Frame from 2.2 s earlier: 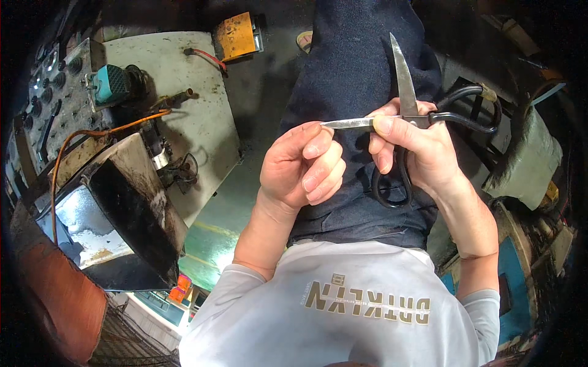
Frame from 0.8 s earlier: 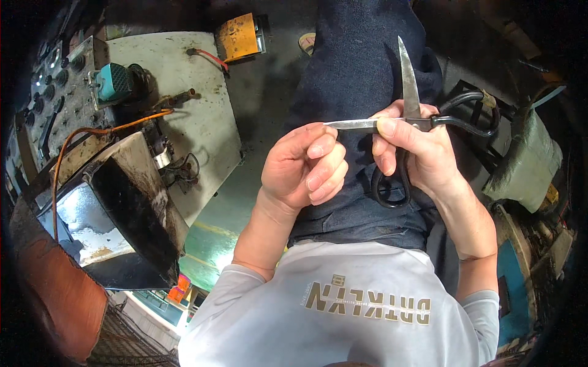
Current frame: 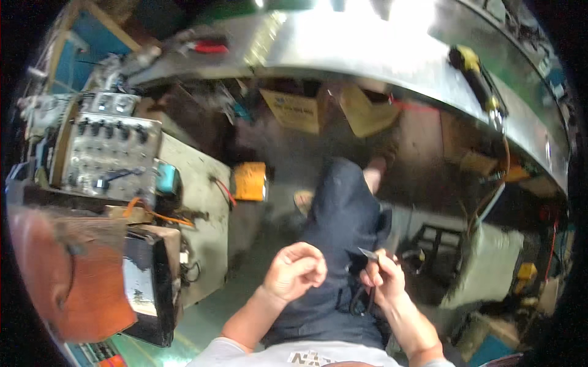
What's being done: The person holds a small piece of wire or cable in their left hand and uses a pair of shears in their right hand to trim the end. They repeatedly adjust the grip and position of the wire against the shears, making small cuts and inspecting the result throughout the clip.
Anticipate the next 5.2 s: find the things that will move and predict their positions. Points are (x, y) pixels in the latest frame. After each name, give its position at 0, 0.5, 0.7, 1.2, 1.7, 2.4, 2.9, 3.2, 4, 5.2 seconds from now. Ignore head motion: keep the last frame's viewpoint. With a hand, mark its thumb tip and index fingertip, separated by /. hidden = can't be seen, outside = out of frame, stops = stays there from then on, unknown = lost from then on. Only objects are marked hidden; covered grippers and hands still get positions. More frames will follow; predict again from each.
black-handled metal shears: (372, 268) (402, 253) (414, 251) (417, 250) (410, 252) (408, 253) (407, 257) (409, 260) (446, 252) (432, 263)
left hand: (316, 260)/(320, 257) (416, 176)/(424, 175) (411, 180)/(413, 174) (401, 175)/(399, 180) (352, 155)/(335, 198) (356, 159)/(337, 201) (381, 172)/(389, 189) (399, 193)/(405, 199) (414, 230)/(416, 223) (411, 211)/(410, 211)
right hand: (388, 256)/(381, 259) (412, 243)/(407, 249) (426, 244)/(420, 250) (430, 240)/(424, 244) (423, 243)/(418, 244) (422, 243)/(415, 248) (422, 242)/(414, 246) (424, 241)/(416, 243) (446, 251)/(437, 240) (451, 246)/(422, 235)

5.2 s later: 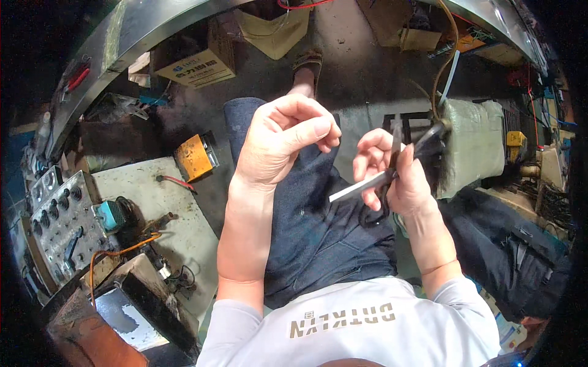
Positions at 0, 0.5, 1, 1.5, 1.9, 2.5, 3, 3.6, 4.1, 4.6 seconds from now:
black-handled metal shears: (390, 173) (364, 194) (344, 198) (326, 178) (300, 185) (286, 189) (281, 190) (283, 189) stops
left hand: (323, 123)/(324, 124) (310, 158)/(307, 153) (264, 210)/(262, 207) (264, 212)/(262, 207) (258, 218)/(254, 215) (256, 226)/(254, 218) (259, 227)/(255, 218) (261, 228)/(260, 221) stops
right hand: (405, 143)/(361, 143) (353, 173)/(344, 171) (323, 197)/(335, 191) (310, 191)/(320, 168) (296, 196)/(304, 174) (285, 203)/(289, 176) (281, 201)/(286, 178) (283, 204)/(282, 178) (286, 204)/(281, 177) (288, 202)/(277, 176)

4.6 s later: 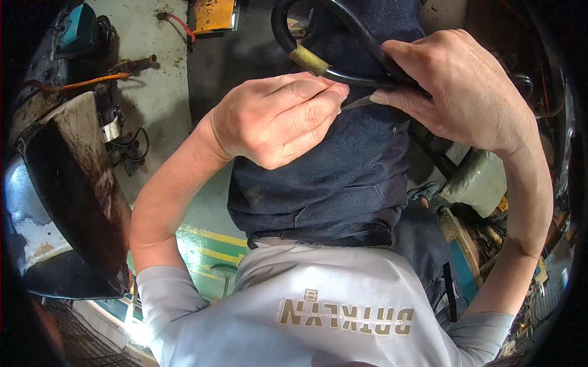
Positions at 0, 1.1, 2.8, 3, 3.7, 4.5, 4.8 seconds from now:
right hand: (390, 103)/(397, 62) (383, 97)/(414, 73) (385, 103)/(408, 72) (387, 102)/(415, 77) (389, 106)/(400, 69) stops

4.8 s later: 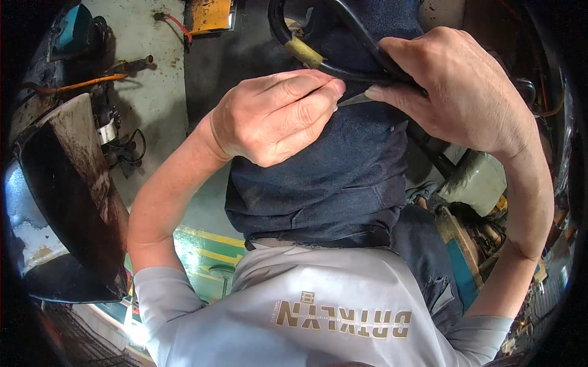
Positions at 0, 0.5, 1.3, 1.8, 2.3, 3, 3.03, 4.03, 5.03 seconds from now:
black-handled metal shears: (399, 79) (401, 83) (400, 79) (401, 82) (402, 83) (400, 79) (401, 79) (405, 80) (451, 133)
left hand: (314, 113)/(324, 103) (314, 114)/(325, 105) (317, 107)/(324, 101) (314, 114)/(324, 105) (316, 111)/(323, 105) (318, 109)/(325, 102) (318, 109)/(325, 102) (315, 106)/(324, 102) (296, 39)/(328, 46)
right hand: (384, 102)/(403, 71) (390, 107)/(396, 65) (386, 101)/(396, 58) (387, 105)/(395, 67) (389, 107)/(398, 72) (385, 101)/(403, 70) (387, 101)/(404, 71) (390, 102)/(412, 79) (469, 104)/(454, 118)

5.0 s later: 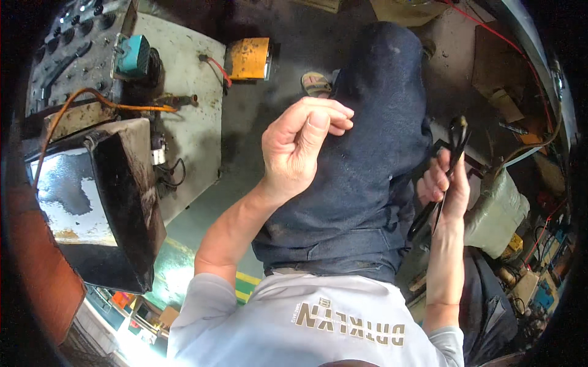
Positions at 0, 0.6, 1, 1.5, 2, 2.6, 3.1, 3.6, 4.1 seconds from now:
black-handled metal shears: (447, 179) (426, 188) (430, 186) (423, 166) (393, 153) (390, 150) stops
left hand: (319, 114)/(342, 116) (389, 100)/(392, 92) (369, 128)/(370, 123) (322, 167)/(331, 155) (323, 169)/(327, 163) (319, 178)/(333, 161) stops
right hand: (463, 151)/(448, 165) (440, 164)/(426, 179) (440, 168)/(425, 182) (401, 171)/(422, 157) (379, 164)/(400, 143) (376, 164)/(400, 146) stops

